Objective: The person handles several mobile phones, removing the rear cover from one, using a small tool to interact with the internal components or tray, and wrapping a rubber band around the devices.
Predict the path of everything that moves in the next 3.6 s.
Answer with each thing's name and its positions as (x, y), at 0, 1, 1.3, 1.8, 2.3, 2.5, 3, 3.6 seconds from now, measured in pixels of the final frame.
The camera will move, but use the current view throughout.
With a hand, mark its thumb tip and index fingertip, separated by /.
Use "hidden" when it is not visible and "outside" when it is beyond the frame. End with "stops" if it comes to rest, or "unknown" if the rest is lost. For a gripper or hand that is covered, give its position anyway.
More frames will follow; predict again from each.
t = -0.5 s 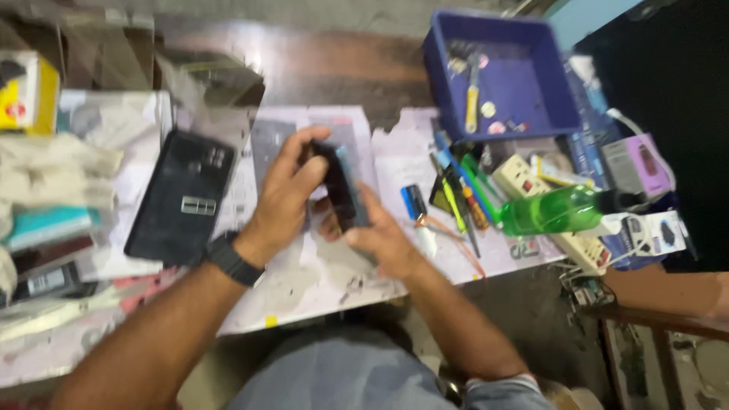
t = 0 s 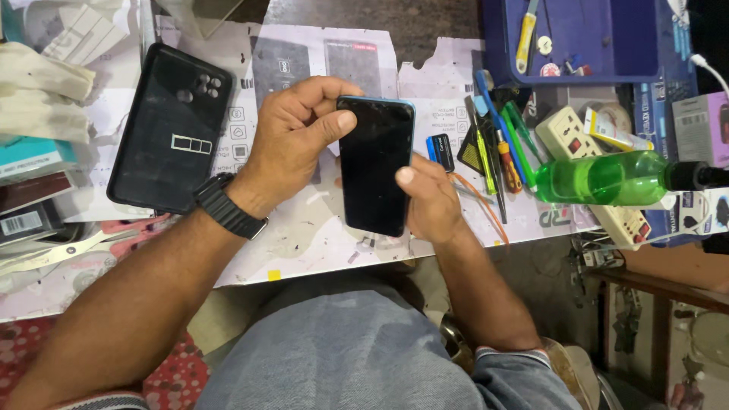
blue smartphone with black screen: (375, 165) (355, 169) (368, 150) (395, 119) (413, 119) (412, 116) (411, 114) (414, 107)
left hand: (352, 116)/(360, 98) (337, 108)/(352, 94) (342, 130)/(345, 100) (362, 151)/(350, 127) (344, 178)/(365, 144) (340, 178)/(363, 146) (341, 172)/(369, 141) (337, 174)/(365, 140)
right hand: (404, 172)/(366, 145) (363, 177)/(374, 139) (357, 182)/(373, 161) (449, 104)/(411, 84) (445, 95)/(441, 61) (440, 93)/(439, 61) (423, 103)/(441, 63) (416, 100)/(444, 60)

